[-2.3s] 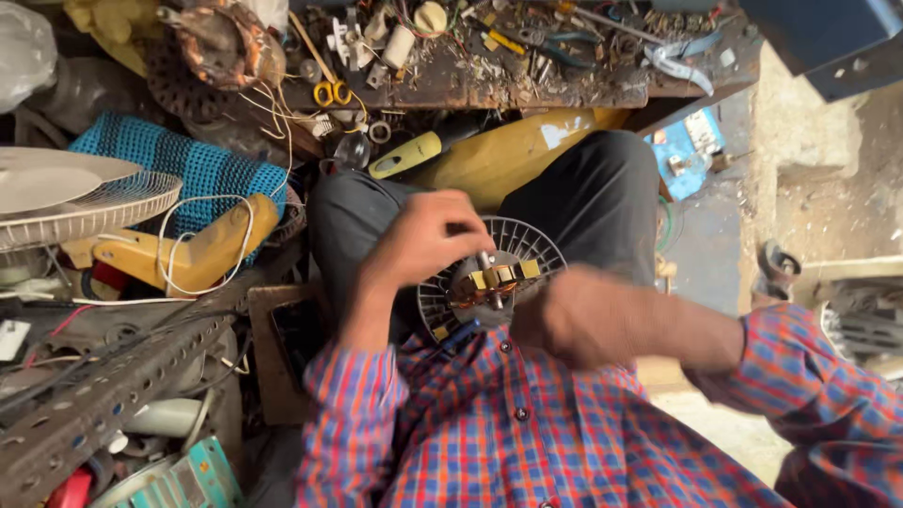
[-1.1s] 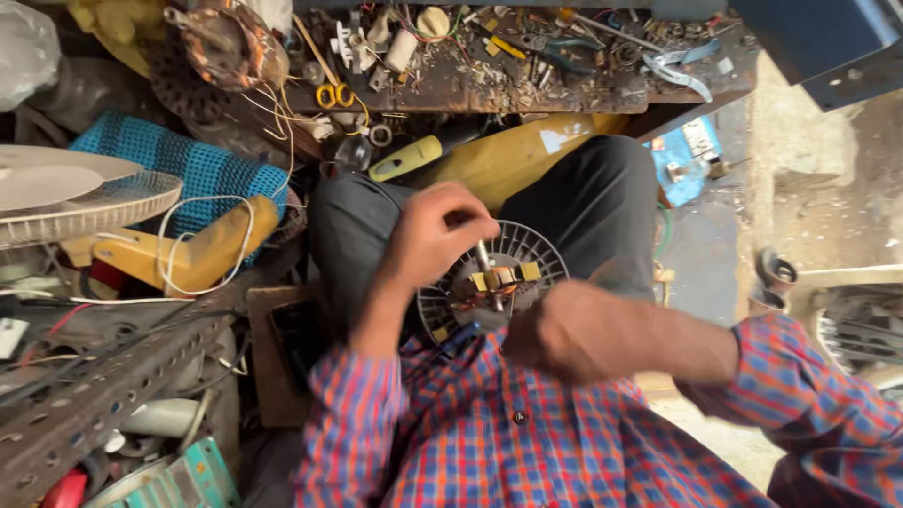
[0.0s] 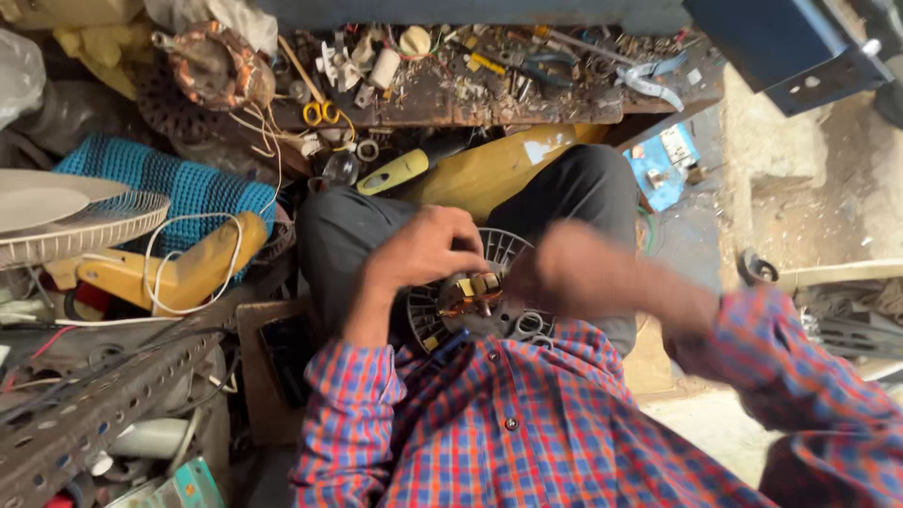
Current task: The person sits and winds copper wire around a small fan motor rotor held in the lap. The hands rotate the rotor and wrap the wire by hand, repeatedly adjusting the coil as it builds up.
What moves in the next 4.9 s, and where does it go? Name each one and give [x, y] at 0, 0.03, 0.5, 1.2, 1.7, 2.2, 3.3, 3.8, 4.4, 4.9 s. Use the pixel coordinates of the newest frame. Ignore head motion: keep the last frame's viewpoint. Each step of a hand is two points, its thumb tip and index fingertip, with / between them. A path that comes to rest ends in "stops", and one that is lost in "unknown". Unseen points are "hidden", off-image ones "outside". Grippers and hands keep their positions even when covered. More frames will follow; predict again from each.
left hand: [499, 249]/[489, 240] [495, 247]/[488, 240] [496, 255]/[478, 247] [503, 251]/[490, 242] [498, 248]/[484, 243] [466, 283]/[455, 282] [469, 310]/[456, 320] [494, 306]/[492, 293] [482, 300]/[483, 289] [486, 256]/[479, 246]
right hand: [542, 293]/[532, 291] [551, 314]/[540, 313] [523, 241]/[519, 235] [538, 300]/[531, 297] [520, 237]/[513, 228] [491, 234]/[488, 229] [489, 277]/[478, 266] [511, 334]/[497, 323] [508, 326]/[497, 311] [539, 326]/[537, 320]

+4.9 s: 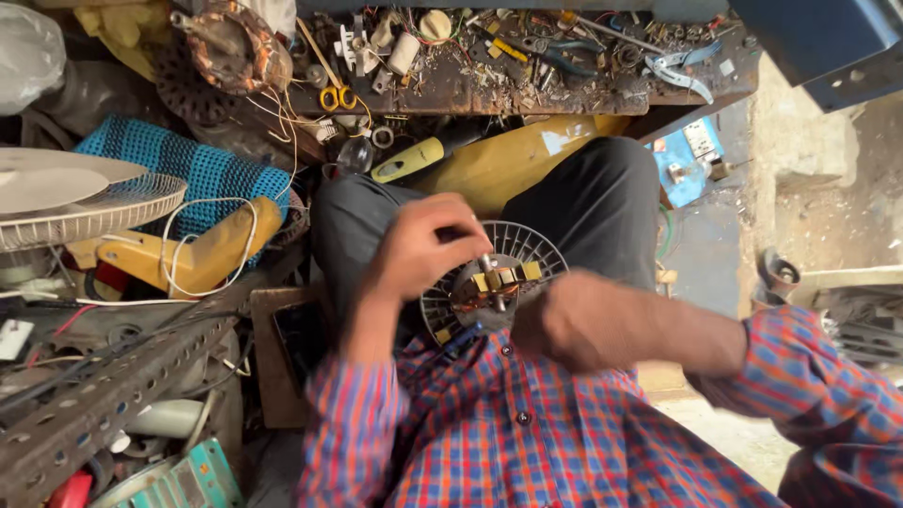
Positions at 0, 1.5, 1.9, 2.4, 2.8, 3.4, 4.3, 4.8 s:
left hand: [503, 250]/[497, 240] [489, 274]/[476, 275] [491, 270]/[486, 263] [505, 257]/[502, 252] [506, 243]/[489, 239] [509, 247]/[492, 239] [495, 287]/[491, 282] [492, 303]/[475, 258]
right hand: [555, 322]/[552, 316] [515, 219]/[516, 213] [535, 337]/[518, 322] [554, 328]/[543, 320] [538, 220]/[546, 217] [527, 235]/[525, 227] [527, 334]/[519, 329] [519, 180]/[519, 184]

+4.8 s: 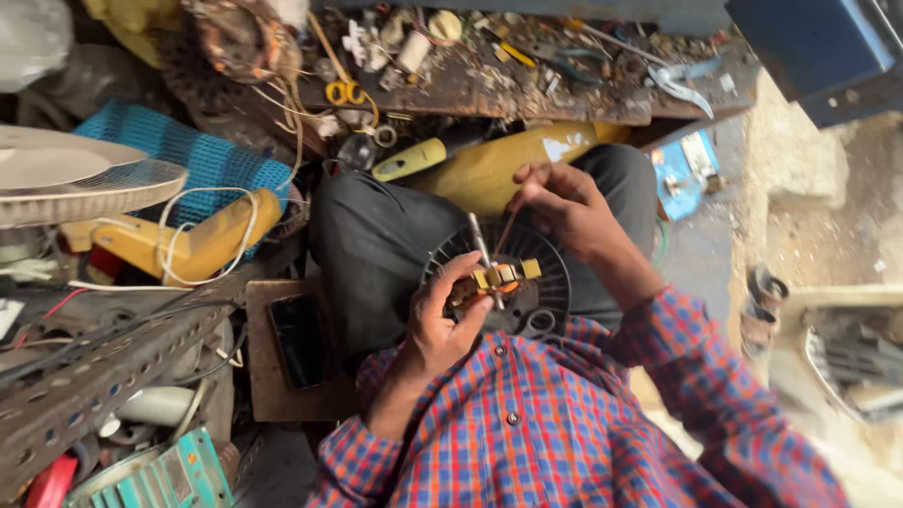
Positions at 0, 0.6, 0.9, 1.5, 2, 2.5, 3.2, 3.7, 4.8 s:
thin copper wire: [505, 230] [609, 261] [604, 258] [599, 262] [605, 265] [610, 267] [613, 256] [633, 251] hidden
left hand: [490, 302]/[475, 257] [485, 276]/[450, 232] [492, 271]/[484, 239] [492, 273]/[489, 256] [483, 293]/[464, 270] [487, 299]/[470, 256] [472, 302]/[454, 257] [497, 296]/[494, 286] [511, 246]/[498, 241]
right hand: [521, 181]/[522, 186] [533, 234]/[497, 231] [534, 241]/[503, 246] [532, 236]/[502, 247] [565, 245]/[512, 247] [553, 261]/[521, 255] [508, 311]/[500, 278] [526, 287]/[508, 276] [549, 224]/[548, 220]

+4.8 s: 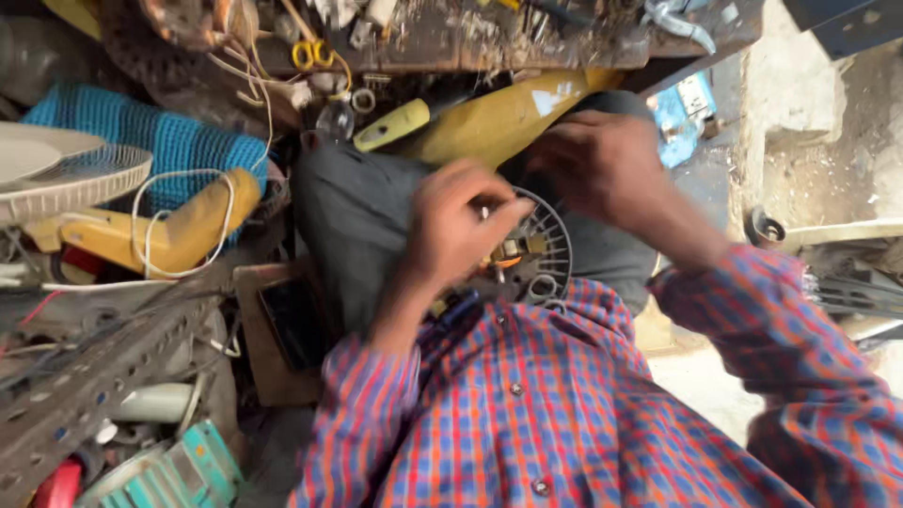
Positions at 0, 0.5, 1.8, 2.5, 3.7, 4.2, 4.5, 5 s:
small fan motor rotor with metal shaft: [499, 253] [497, 251] [495, 253] [495, 252] [499, 253] [465, 260] [478, 247] [480, 242]
left hand: [506, 212]/[493, 208] [475, 248]/[466, 250] [517, 225]/[498, 216] [507, 207]/[498, 199] [492, 217]/[484, 214] [481, 271]/[475, 268] [474, 247]/[466, 233] [485, 248]/[474, 233]
right hand: [544, 184]/[543, 180] [514, 203]/[500, 192] [546, 231]/[542, 220] [551, 298]/[545, 287] [538, 313]/[526, 304] [468, 247]/[466, 243] [467, 193]/[466, 188] [473, 182]/[473, 173]

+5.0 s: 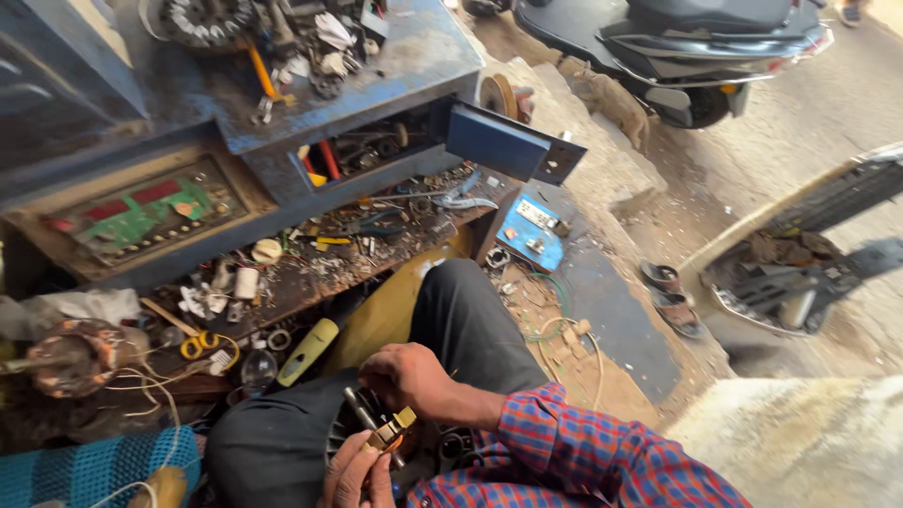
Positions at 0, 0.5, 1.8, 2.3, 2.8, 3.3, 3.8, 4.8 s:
left hand: [393, 438]/[374, 430] [386, 428]/[366, 415] [389, 435]/[381, 430] [387, 400]/[379, 397] [400, 406]/[380, 403] [381, 420]/[366, 427] [397, 477]/[388, 469] [362, 449]/[355, 454]
right hand: [363, 383]/[360, 375] [360, 375]/[359, 367] [451, 498]/[442, 486] [465, 441]/[446, 435] [450, 392]/[433, 387] [404, 374]/[402, 367] [399, 423]/[387, 420] [396, 383]/[387, 378]

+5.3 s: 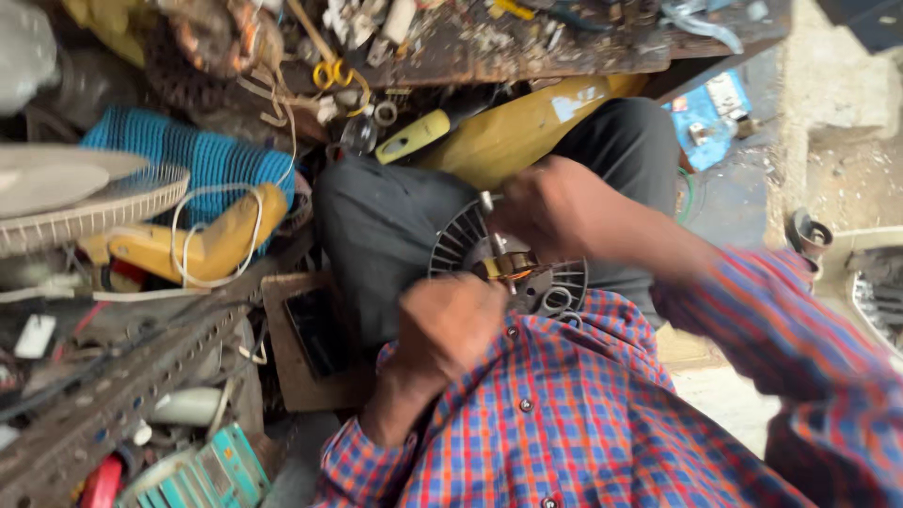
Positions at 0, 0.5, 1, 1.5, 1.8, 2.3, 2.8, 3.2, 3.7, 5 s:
left hand: [504, 295]/[496, 298] [518, 288]/[515, 281] [509, 228]/[503, 223] [534, 223]/[524, 215] [492, 285]/[488, 284] [504, 288]/[494, 261] [517, 270]/[516, 257] [533, 223]/[517, 212] [523, 227]/[504, 220] [524, 232]/[514, 222]
right hand: [522, 250]/[509, 246] [539, 297]/[525, 286] [572, 326]/[571, 311] [575, 291]/[571, 288] [516, 232]/[513, 220] [530, 277]/[513, 264] [541, 314]/[534, 306] [572, 255]/[577, 244] [548, 215]/[544, 208] [570, 283]/[564, 276]

